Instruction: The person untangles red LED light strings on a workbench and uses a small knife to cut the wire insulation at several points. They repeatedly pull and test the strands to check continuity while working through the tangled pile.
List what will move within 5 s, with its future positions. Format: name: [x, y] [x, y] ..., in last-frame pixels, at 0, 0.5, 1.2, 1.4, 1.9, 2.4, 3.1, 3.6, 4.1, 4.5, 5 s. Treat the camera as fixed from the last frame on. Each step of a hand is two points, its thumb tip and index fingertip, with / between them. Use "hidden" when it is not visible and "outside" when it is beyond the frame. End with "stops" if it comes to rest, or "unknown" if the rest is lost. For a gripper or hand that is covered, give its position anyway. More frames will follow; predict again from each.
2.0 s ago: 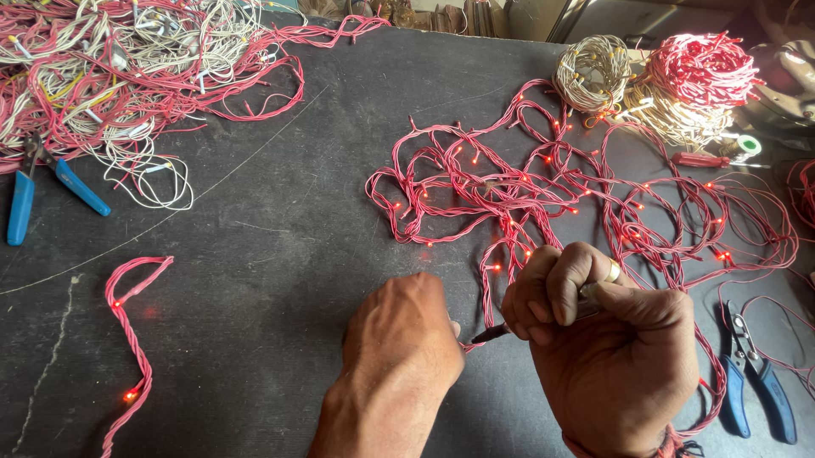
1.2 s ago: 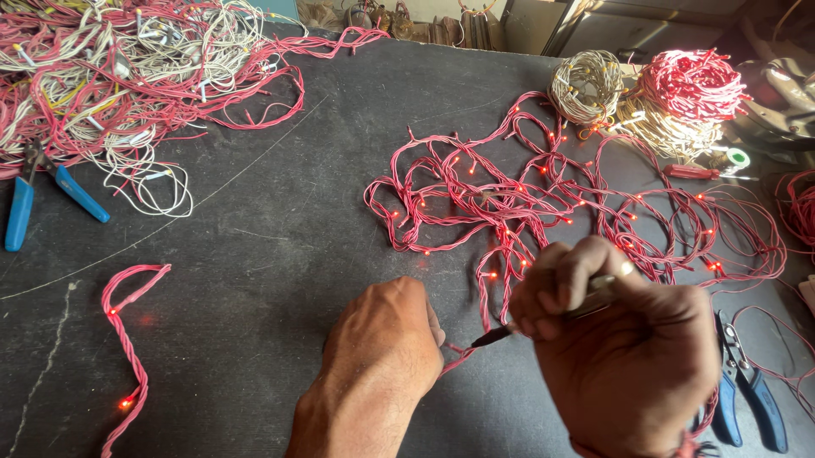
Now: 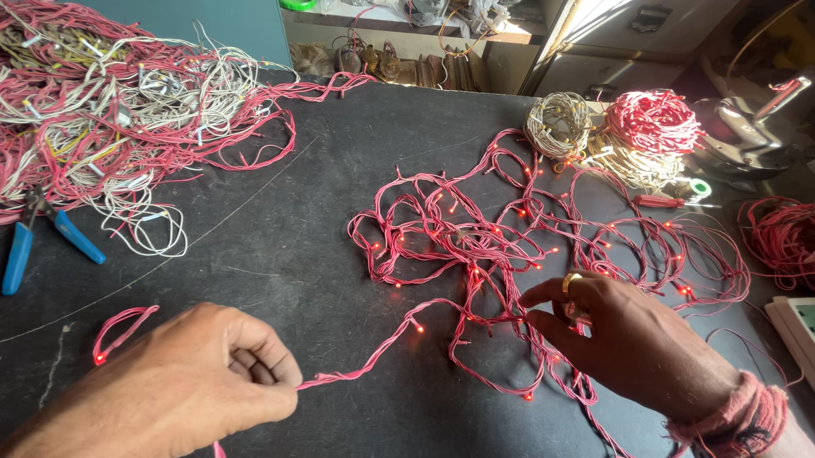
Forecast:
clear-handled tester screwdriver with black shaft: [579, 313] [652, 287] [483, 404] [524, 361] [481, 384] [510, 358] [536, 353] [537, 350] [533, 383] [533, 390] [527, 358]
left hand: [290, 406]/[280, 399] [260, 369]/[250, 363] [334, 367]/[337, 341] [360, 383]/[374, 341] [400, 402]/[397, 373] [196, 388]/[179, 383] [322, 374]/[312, 333] [413, 413]/[402, 403] [383, 371]/[388, 366] [374, 377]/[388, 368] [373, 364]/[376, 365]
right hand: [530, 321]/[530, 309] [598, 306]/[591, 293] [432, 414]/[412, 389] [472, 370]/[452, 344] [449, 394]/[424, 380] [474, 368]/[469, 357] [511, 359]/[508, 351] [510, 358]/[502, 352] [448, 384]/[423, 367] [441, 398]/[447, 397] [594, 319]/[537, 351]

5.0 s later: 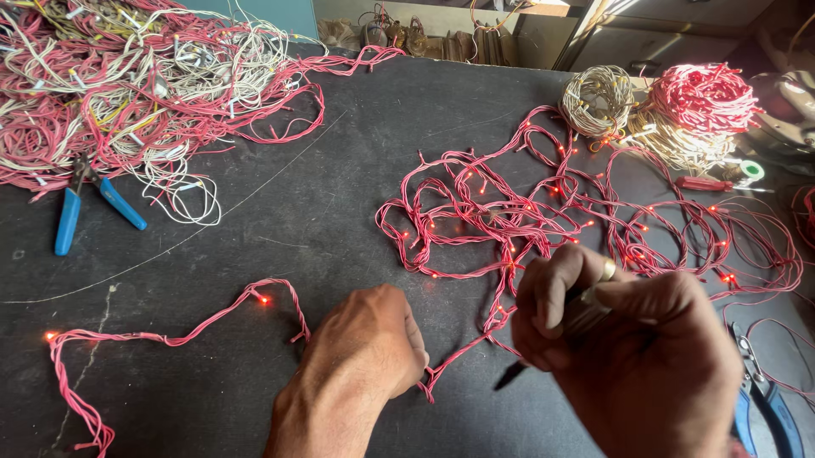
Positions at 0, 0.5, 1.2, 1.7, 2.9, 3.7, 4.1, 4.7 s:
clear-handled tester screwdriver with black shaft: [558, 336] [521, 349] [520, 350] [517, 349] [545, 326] [638, 263] [567, 304] [479, 395]
left hand: [397, 338]/[399, 340] [405, 346]/[403, 345] [410, 350]/[406, 348] [413, 353]/[407, 350] [422, 356]/[409, 351] [453, 363]/[445, 355] [382, 387]/[365, 381] [333, 341]/[314, 334]
right hand: [632, 299]/[569, 329] [606, 321]/[565, 350] [589, 327]/[554, 356] [586, 325]/[552, 349] [642, 295]/[561, 301] [578, 261]/[572, 259] [528, 316]/[502, 280] [459, 392]/[421, 381]

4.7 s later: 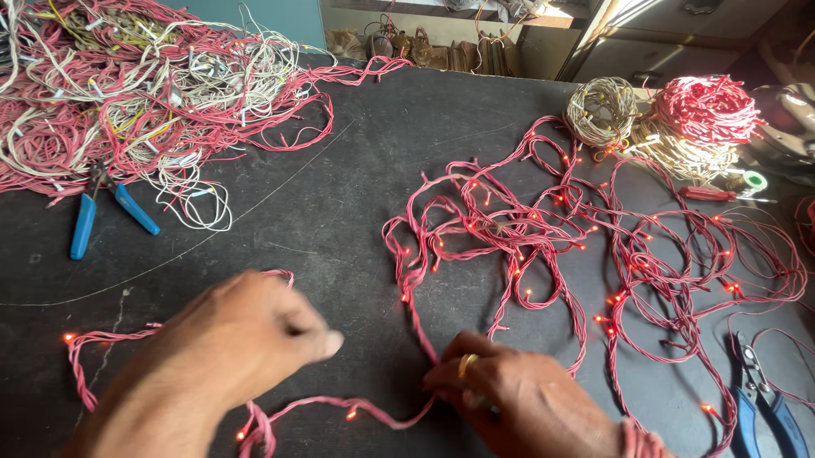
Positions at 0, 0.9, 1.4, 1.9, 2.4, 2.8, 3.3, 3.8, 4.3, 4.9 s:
red LED light string: [520, 244] [522, 246] [527, 243] [533, 247] [531, 259] [527, 256] [528, 256] [535, 252] stops
clear-handled tester screwdriver with black shaft: [484, 402] [482, 367] [555, 298] [682, 244] [671, 319] [566, 316] [539, 331] [555, 312] [515, 375] [515, 386]
left hand: [340, 346]/[321, 340] [416, 367]/[392, 336] [384, 404]/[367, 380] [365, 381]/[354, 364] [305, 368]/[305, 342] [329, 402]/[335, 371] [390, 311]/[372, 305] [429, 365]/[423, 352] [409, 420]/[382, 395] [422, 373]/[408, 369]
right hand: [464, 399]/[427, 388] [472, 356]/[429, 309] [502, 296]/[497, 271] [617, 233]/[609, 226] [609, 348]/[609, 332] [527, 314]/[511, 289] [494, 331]/[475, 280] [509, 305]/[506, 279] [459, 373]/[459, 361] [469, 392]/[467, 381]

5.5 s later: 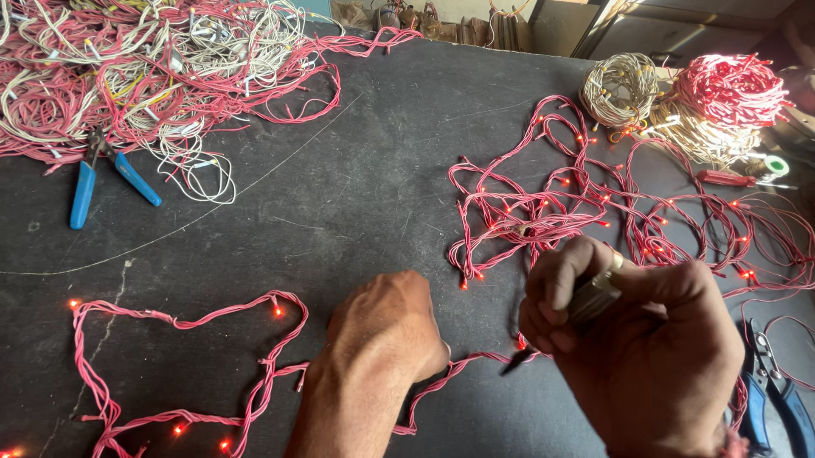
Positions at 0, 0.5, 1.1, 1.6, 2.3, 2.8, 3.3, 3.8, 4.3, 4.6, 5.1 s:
clear-handled tester screwdriver with black shaft: [567, 321] [547, 335] [543, 333] [538, 332] [529, 337] [537, 334] [764, 274] [693, 265] [690, 267] [596, 299] [566, 288]
right hand: [642, 278]/[571, 312] [632, 310]/[569, 328] [625, 308]/[563, 324] [615, 302]/[551, 317] [598, 303]/[538, 327] [628, 302]/[557, 324] outside [629, 266]/[605, 255] [617, 262]/[589, 244] [537, 313]/[521, 253] [522, 279]/[523, 252]

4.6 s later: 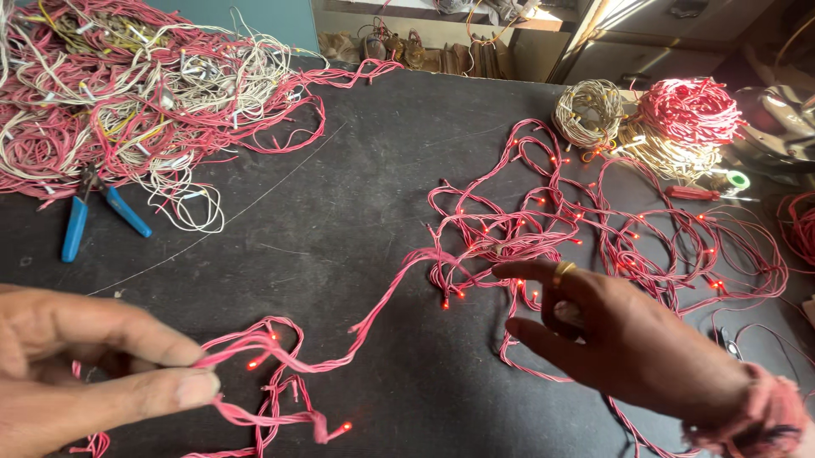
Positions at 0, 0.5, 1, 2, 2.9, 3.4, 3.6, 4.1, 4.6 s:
red LED light string: [516, 251] [517, 251] [518, 246] [527, 244] [549, 265] [524, 277] stops
clear-handled tester screwdriver with black shaft: [570, 313] [543, 303] [548, 301] [643, 270] [733, 266] [634, 299] [626, 303] [619, 304] [615, 307]
left hand: [190, 397]/[173, 369] [143, 400]/[135, 375] [145, 396]/[134, 370] [125, 287]/[110, 281] [140, 266]/[121, 257] [130, 292]/[108, 294] [148, 294]/[129, 297] [176, 337]/[159, 330] [191, 348]/[186, 327]
right hand: [515, 328]/[500, 271] [501, 296]/[502, 269] [520, 290]/[501, 266] [572, 248]/[581, 243] [636, 270]/[632, 258] [559, 331]/[568, 316] [559, 334]/[568, 322] [551, 335]/[559, 315] [550, 337]/[555, 319]

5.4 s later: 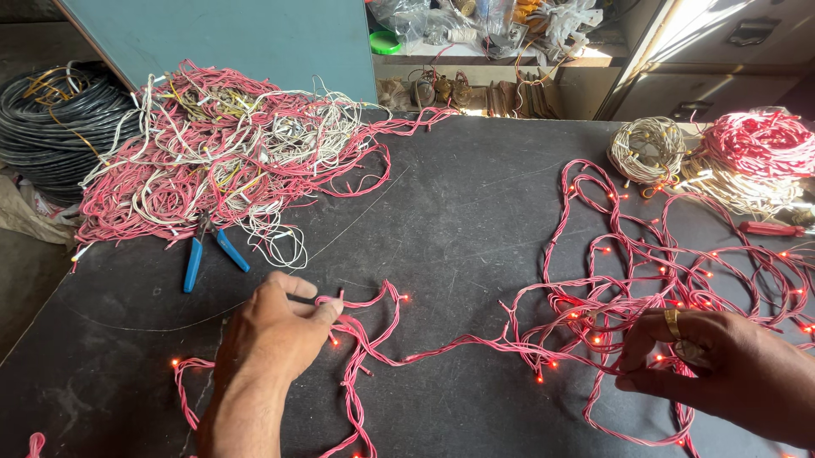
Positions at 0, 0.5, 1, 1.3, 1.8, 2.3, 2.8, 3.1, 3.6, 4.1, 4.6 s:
clear-handled tester screwdriver with black shaft: [691, 352] [704, 347] [709, 349] [702, 353] [698, 356] [694, 356] [630, 380] [588, 438] outside hidden hidden
left hand: [336, 304]/[303, 296] [310, 284]/[284, 269] [300, 291]/[298, 271] [288, 302]/[286, 277] [288, 302]/[280, 271] [294, 299]/[283, 261] [291, 303]/[278, 264] [289, 305]/[276, 266] [269, 319]/[251, 286] [245, 333]/[232, 296] [236, 334]/[220, 297]
right hand: [627, 384]/[632, 370] [628, 377]/[635, 361] [634, 377]/[640, 364] [637, 390]/[652, 382] [635, 393]/[648, 383] [631, 398]/[648, 385] [571, 399]/[571, 385] [488, 437]/[487, 415] [488, 430]/[471, 393] [483, 444]/[467, 408] [484, 453]/[468, 418]

